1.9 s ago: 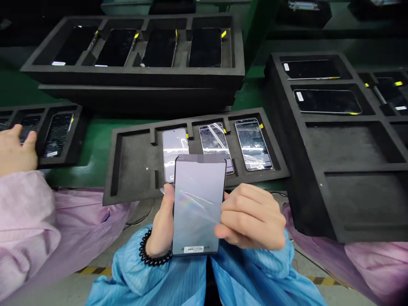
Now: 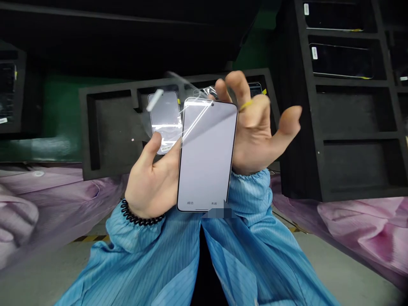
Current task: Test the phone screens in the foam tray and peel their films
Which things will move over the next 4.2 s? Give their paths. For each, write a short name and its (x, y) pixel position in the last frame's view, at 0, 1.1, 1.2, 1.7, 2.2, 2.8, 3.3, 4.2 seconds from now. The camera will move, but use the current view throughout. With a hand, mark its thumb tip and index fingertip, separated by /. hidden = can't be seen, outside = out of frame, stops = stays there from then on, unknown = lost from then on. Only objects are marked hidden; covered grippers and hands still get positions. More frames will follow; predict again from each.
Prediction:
smartphone with lavender test screen: (207, 156) (112, 124) stops
left hand: (159, 128)/(199, 129) (95, 183)/(104, 153) (102, 183)/(110, 154) (100, 181)/(105, 151) (102, 183)/(109, 151) (102, 183)/(97, 151) (105, 180)/(103, 150) (112, 176)/(106, 148)

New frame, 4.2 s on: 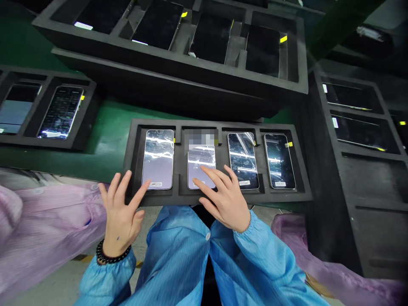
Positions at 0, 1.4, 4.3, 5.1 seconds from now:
smartphone with lavender test screen: (158, 159) (158, 159) hidden outside
black foam tray with four phones: (220, 162) (220, 162) hidden outside
left hand: (144, 209)/(145, 180) (154, 172)/(155, 147) outside (90, 144)/(86, 136)
right hand: (202, 195)/(194, 180) (215, 163)/(211, 152) unknown

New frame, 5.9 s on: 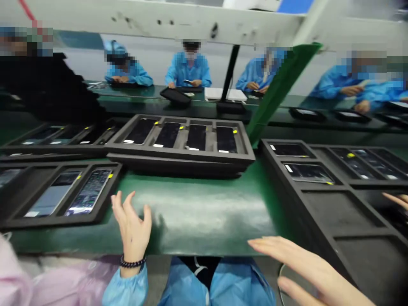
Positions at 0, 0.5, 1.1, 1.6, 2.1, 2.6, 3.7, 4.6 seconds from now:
black foam tray with two phones: (325, 196) (325, 196) (338, 240) outside (269, 276) (215, 224) stops
left hand: (147, 203)/(136, 192) (278, 209)/(295, 194) (322, 260)/(335, 254) (210, 274)/(218, 265) unknown
right hand: (282, 283)/(260, 248) outside outside unknown

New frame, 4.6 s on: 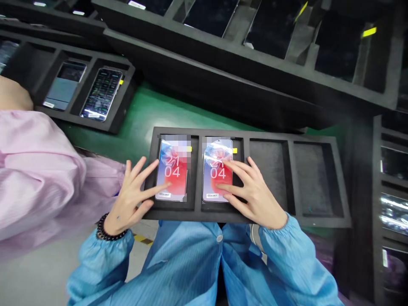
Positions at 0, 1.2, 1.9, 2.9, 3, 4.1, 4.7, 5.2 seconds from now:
left hand: (152, 196)/(168, 180) (170, 169)/(172, 141) (174, 163)/(180, 139) (159, 160)/(164, 137) (155, 165)/(162, 139) (156, 182)/(165, 153) (153, 191)/(164, 166) (156, 190)/(163, 164)
right hand: (226, 191)/(217, 182) (227, 163)/(224, 145) (212, 155)/(209, 142) (232, 167)/(227, 158) (231, 170)/(226, 162) (229, 177)/(224, 169) (211, 182)/(207, 169) (222, 181)/(217, 169)

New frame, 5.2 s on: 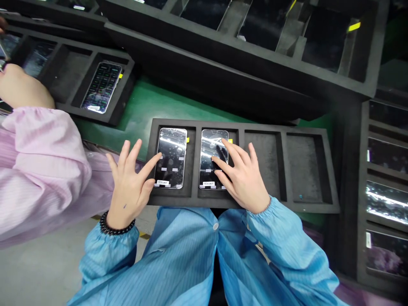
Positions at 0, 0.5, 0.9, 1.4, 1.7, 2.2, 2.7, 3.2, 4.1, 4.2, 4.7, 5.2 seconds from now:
left hand: (155, 177)/(162, 153) (170, 178)/(177, 155) (162, 183)/(170, 155) (158, 187)/(167, 160) (156, 189)/(164, 167) (159, 194)/(168, 168) (140, 215)/(155, 186) (152, 216)/(163, 184) (177, 147)/(184, 132) (178, 146)/(184, 132) (180, 147)/(186, 133) (183, 146)/(188, 133)
right hand: (217, 169)/(213, 158) (228, 171)/(222, 162) (219, 172)/(214, 162) (222, 180)/(216, 172) (214, 182)/(208, 173) (231, 195)/(221, 190) (211, 193)/(203, 188) (185, 193)/(179, 186) (216, 141)/(211, 135) (214, 143)/(209, 138) (212, 139)/(208, 135) (208, 141)/(204, 134)

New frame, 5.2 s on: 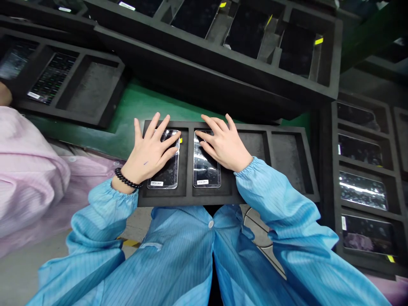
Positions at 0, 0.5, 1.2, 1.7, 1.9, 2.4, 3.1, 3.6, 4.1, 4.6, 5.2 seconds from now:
left hand: (177, 145)/(181, 134) (158, 146)/(163, 134) (163, 160)/(158, 142) (159, 180)/(156, 160) (158, 187)/(155, 165) (155, 202)/(153, 179) (146, 208)/(155, 185) (159, 215)/(168, 184) (172, 214)/(181, 184) (160, 215)/(172, 184) (169, 213)/(180, 180)
right hand: (201, 141)/(196, 134) (220, 142)/(216, 135) (219, 152)/(216, 145) (220, 168)/(217, 161) (220, 175)/(217, 167) (220, 187)/(217, 180) (220, 194)/(216, 186) (211, 197)/(205, 188) (201, 196)/(195, 187) stops

